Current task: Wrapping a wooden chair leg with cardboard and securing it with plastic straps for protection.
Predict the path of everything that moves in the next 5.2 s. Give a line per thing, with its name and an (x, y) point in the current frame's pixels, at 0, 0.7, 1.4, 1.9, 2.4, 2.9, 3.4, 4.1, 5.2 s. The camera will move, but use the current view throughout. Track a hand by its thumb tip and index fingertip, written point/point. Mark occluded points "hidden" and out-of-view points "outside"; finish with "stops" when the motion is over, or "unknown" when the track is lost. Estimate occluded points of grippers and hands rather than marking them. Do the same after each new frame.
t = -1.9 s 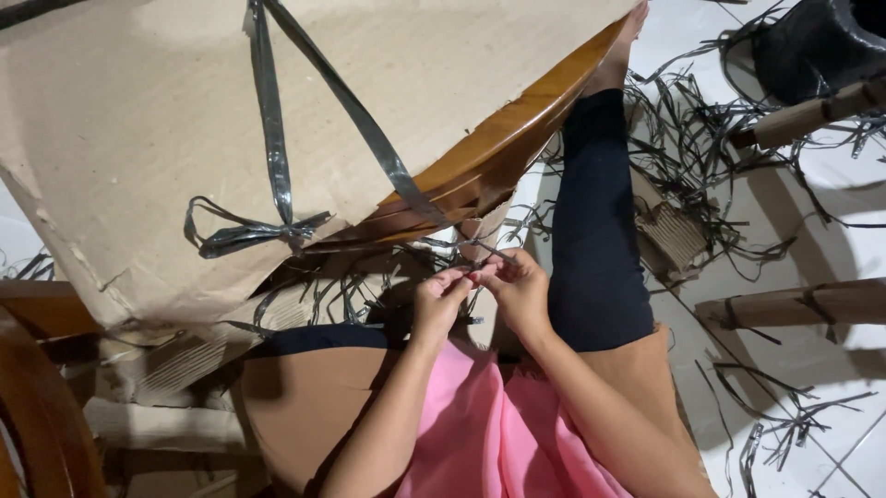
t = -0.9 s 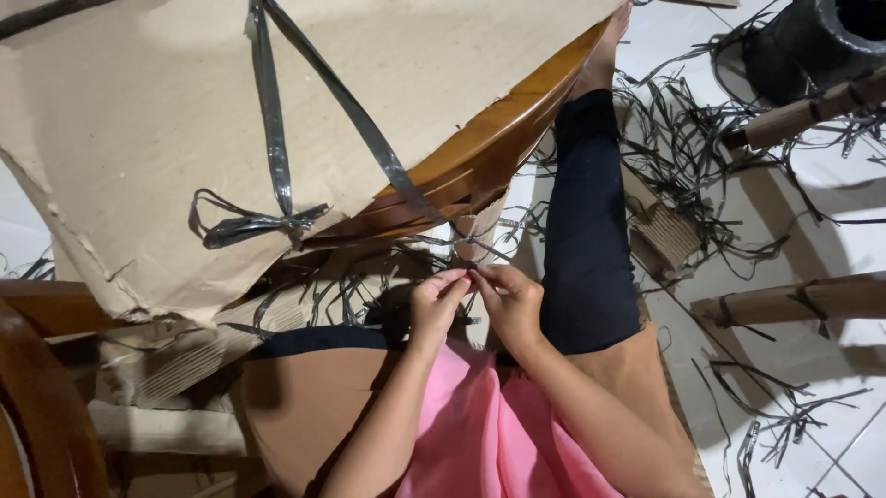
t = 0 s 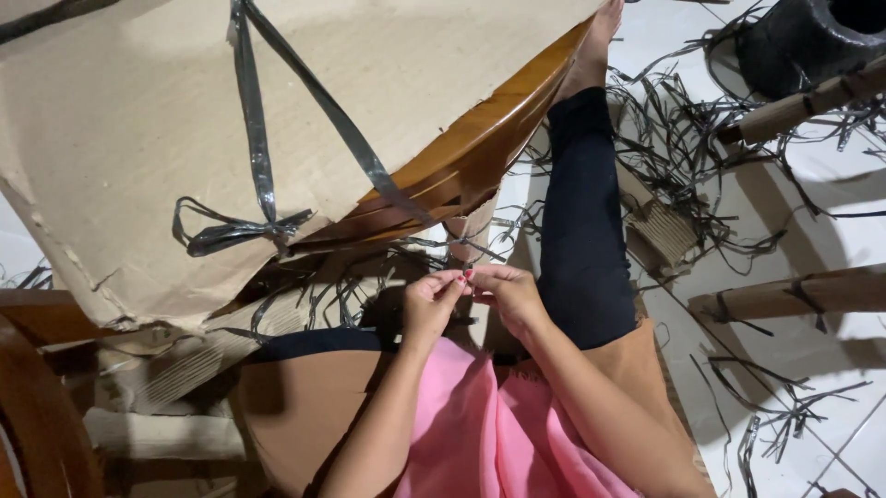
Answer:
thin black plastic strap: (465, 275) (470, 271) (468, 273) (466, 273) (461, 272) (449, 291) (453, 292) (462, 287) (484, 286)
left hand: (464, 281)/(466, 272) (473, 272)/(472, 273) (471, 279)/(469, 278) (467, 273)/(454, 267) (443, 265)/(426, 258) (437, 275)/(429, 272) (447, 304)/(449, 295) (463, 292)/(467, 296) (483, 288)/(481, 282)
right hand: (469, 278)/(468, 272) (474, 273)/(471, 268) (480, 280)/(470, 269) (472, 281)/(476, 278) (497, 277)/(500, 273) (464, 331)/(450, 323) (462, 299)/(458, 294) (516, 253)/(513, 252) (486, 309)/(484, 302)

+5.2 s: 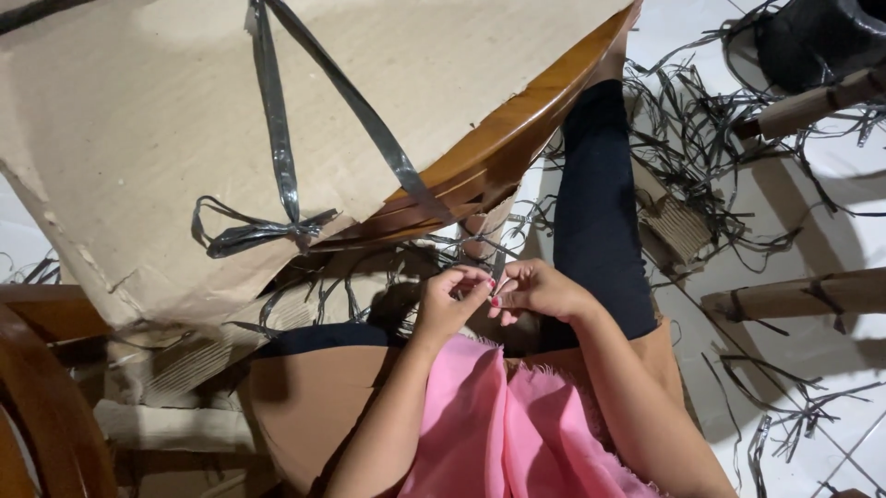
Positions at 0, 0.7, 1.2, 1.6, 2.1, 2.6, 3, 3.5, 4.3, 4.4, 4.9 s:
thin black plastic strap: (493, 284) (496, 281) (492, 280) (491, 278) (485, 270) (464, 289) (477, 267) (490, 279) (456, 284) (451, 286) (445, 284)
left hand: (492, 286)/(490, 279) (490, 284)/(487, 278) (489, 279)/(484, 275) (488, 281)/(482, 277) (468, 266)/(468, 265) (429, 250)/(424, 253) (463, 265)/(462, 264) (481, 274)/(491, 287) (447, 288)/(444, 289) (449, 288)/(437, 283) (452, 285)/(440, 270)
right hand: (495, 306)/(492, 299) (501, 276)/(500, 273) (494, 288)/(495, 284) (491, 279)/(490, 272) (498, 264)/(496, 261) (506, 316)/(500, 308) (524, 254)/(523, 266) (523, 252)/(523, 272) (510, 255)/(515, 247) (513, 242)/(516, 237) (564, 221)/(554, 203)

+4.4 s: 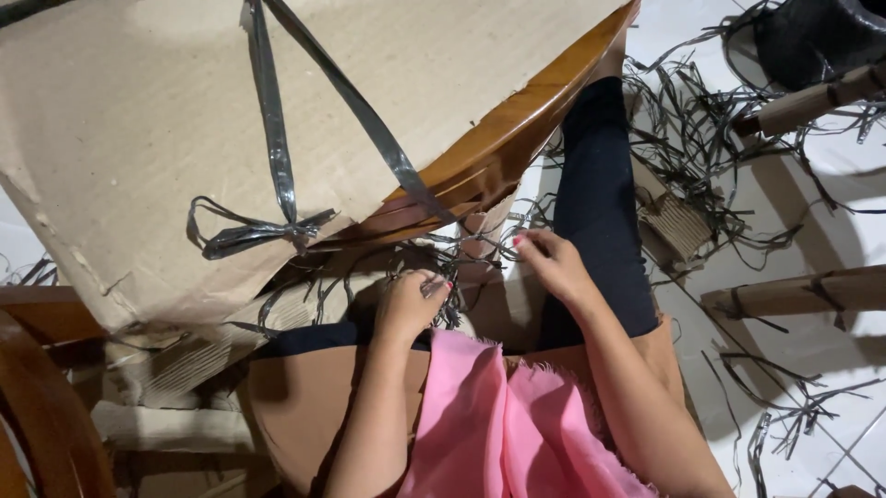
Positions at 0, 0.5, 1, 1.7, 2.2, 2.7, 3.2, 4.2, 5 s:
thin black plastic strap: (451, 284) (445, 282) (448, 277) (456, 264) (471, 266) (472, 271) (483, 285) (477, 282) (468, 279)
left hand: (449, 286)/(437, 281) (452, 283)/(440, 268) (446, 277)/(439, 261) (433, 266)/(427, 253) (450, 275)/(444, 279) (455, 283)/(452, 283) (482, 301)/(482, 301) (466, 289)/(478, 277) (462, 276)/(455, 274)
right hand: (513, 239)/(516, 235) (565, 218)/(554, 200) (570, 199)/(571, 190) (501, 233)/(498, 226) (502, 258)/(501, 253) (507, 271)/(505, 270) (499, 295)/(490, 294) (486, 298)/(486, 290) (482, 292)/(472, 289)

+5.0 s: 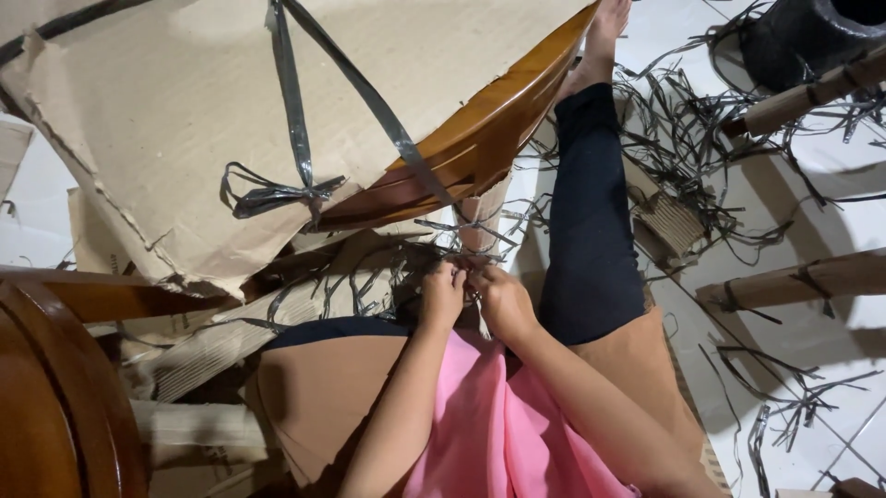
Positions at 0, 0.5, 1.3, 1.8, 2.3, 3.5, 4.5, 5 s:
left hand: (462, 272)/(455, 271) (468, 271)/(458, 267) (467, 292)/(468, 279) (461, 289)/(468, 278) (454, 291)/(465, 281) (472, 283)/(470, 272) (473, 274)/(471, 272) (476, 274)/(475, 270)
right hand: (481, 285)/(471, 283) (484, 291)/(482, 291) (505, 270)/(498, 272) (477, 293)/(471, 293) (470, 293)/(467, 292) (489, 280)/(481, 277) stops

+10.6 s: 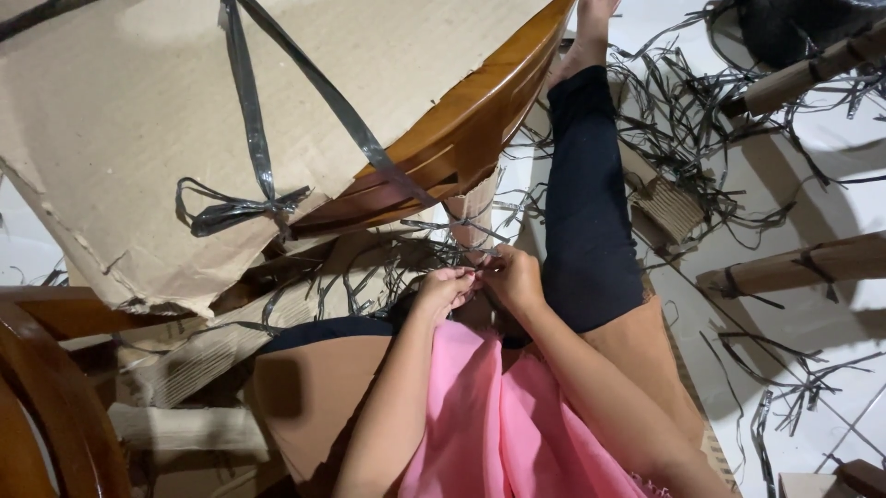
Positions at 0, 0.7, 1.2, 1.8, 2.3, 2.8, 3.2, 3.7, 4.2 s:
left hand: (476, 276)/(473, 270) (474, 275)/(469, 267) (475, 276)/(468, 266) (474, 271)/(470, 266) (474, 271)/(470, 267) (476, 266)/(476, 265) (466, 261)/(470, 264) (461, 261)/(463, 267) (442, 265)/(437, 261)
right hand: (479, 275)/(483, 265) (481, 275)/(478, 270) (480, 273)/(473, 269) (470, 274)/(474, 277) (473, 276)/(477, 277) (479, 273)/(479, 276) (489, 263)/(493, 269) (498, 257)/(500, 252) (506, 243)/(520, 224)

